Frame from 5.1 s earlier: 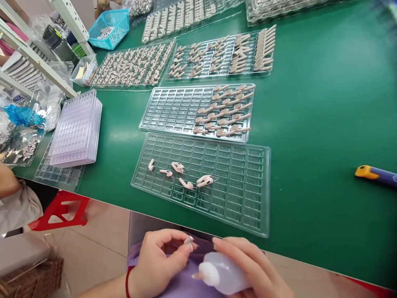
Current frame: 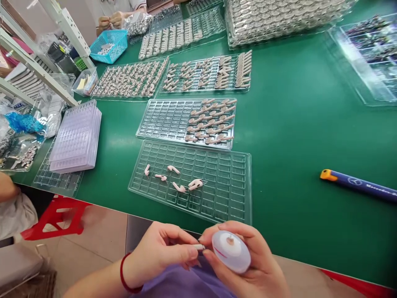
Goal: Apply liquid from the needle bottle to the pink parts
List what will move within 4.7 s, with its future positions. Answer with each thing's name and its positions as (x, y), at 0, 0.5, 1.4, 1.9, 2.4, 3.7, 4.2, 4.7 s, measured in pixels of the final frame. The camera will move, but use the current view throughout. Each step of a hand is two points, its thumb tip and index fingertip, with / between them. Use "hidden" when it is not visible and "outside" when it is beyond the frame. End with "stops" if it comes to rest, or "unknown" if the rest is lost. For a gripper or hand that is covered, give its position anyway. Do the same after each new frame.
translucent needle bottle: (231, 251) (241, 256) (245, 259) (241, 254) (242, 252) hidden hidden (230, 264)
pink earbud shell: (198, 248) (203, 254) (205, 256) (203, 254) (204, 253) (174, 221) (175, 221) (179, 236)
left hand: (205, 254)/(204, 253) (210, 263)/(208, 258) (209, 265)/(212, 260) (211, 262)/(213, 261) (213, 264)/(214, 261) (169, 226)/(175, 221) (169, 226)/(176, 221) (174, 239)/(181, 233)
right hand: (211, 248)/(220, 231) (214, 254)/(225, 239) (218, 255)/(228, 239) (216, 252)/(223, 236) (218, 252)/(224, 235) unknown

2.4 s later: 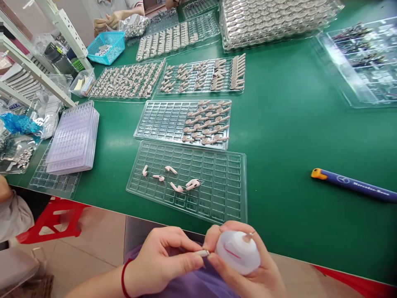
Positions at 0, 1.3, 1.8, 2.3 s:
translucent needle bottle: (238, 251) hidden hidden (227, 263)
pink earbud shell: (202, 252) (173, 221) (173, 221) (177, 236)
left hand: (210, 263)/(211, 260) (167, 226)/(173, 221) (167, 226)/(175, 221) (172, 239)/(179, 233)

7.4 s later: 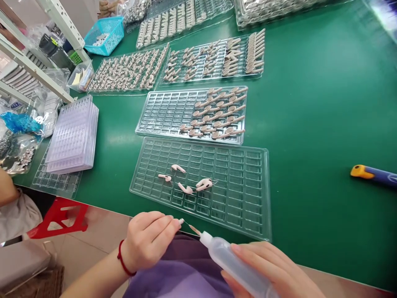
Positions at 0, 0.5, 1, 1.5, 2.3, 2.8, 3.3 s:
translucent needle bottle: hidden hidden (240, 284) (210, 274) (208, 273) (286, 254) (272, 231)
pink earbud shell: (180, 222) (180, 222) (188, 245) (192, 244) (192, 242) (179, 162) (182, 116)
left hand: (173, 228)/(181, 224) (175, 227)/(181, 225) (189, 250)/(194, 245) (195, 244)/(199, 252) (198, 241)/(198, 249) (176, 164)/(182, 164) (174, 116)/(180, 122)

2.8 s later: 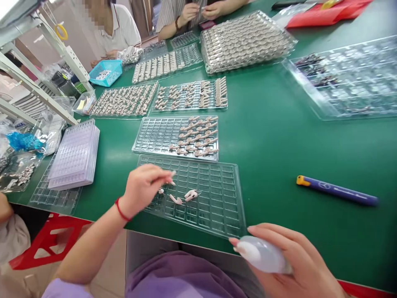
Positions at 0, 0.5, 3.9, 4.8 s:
translucent needle bottle: (262, 254) (250, 235) (231, 282) (201, 275)
pink earbud shell: (171, 175) (173, 138) (176, 141) (176, 141)
pink earbud shell: (170, 181) (170, 181) (178, 250) (182, 248)
left hand: (169, 177)/(174, 178) (167, 138)/(172, 143) (180, 256)/(182, 255) (189, 247)/(188, 258)
right hand: (246, 244)/(249, 233) (243, 228)/(239, 219) (217, 271)/(208, 250) (209, 257)/(194, 255)

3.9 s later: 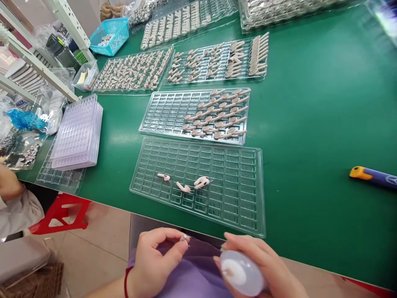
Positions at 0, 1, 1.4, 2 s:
translucent needle bottle: (242, 273) (207, 262) (205, 262) (254, 285)
left hand: (185, 242)/(187, 240) (195, 234)/(192, 243) (194, 239)/(192, 244) (192, 246)/(191, 238)
right hand: (225, 259)/(219, 240) (217, 245)/(202, 243) (216, 246)/(202, 243) (230, 262)/(237, 254)

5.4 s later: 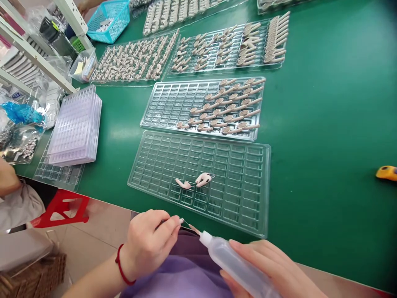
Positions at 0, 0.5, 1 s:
pink earbud shell: (180, 221) (180, 220) (189, 239)
left hand: (173, 224)/(182, 221) (173, 223)/(182, 221) (195, 246)/(193, 247)

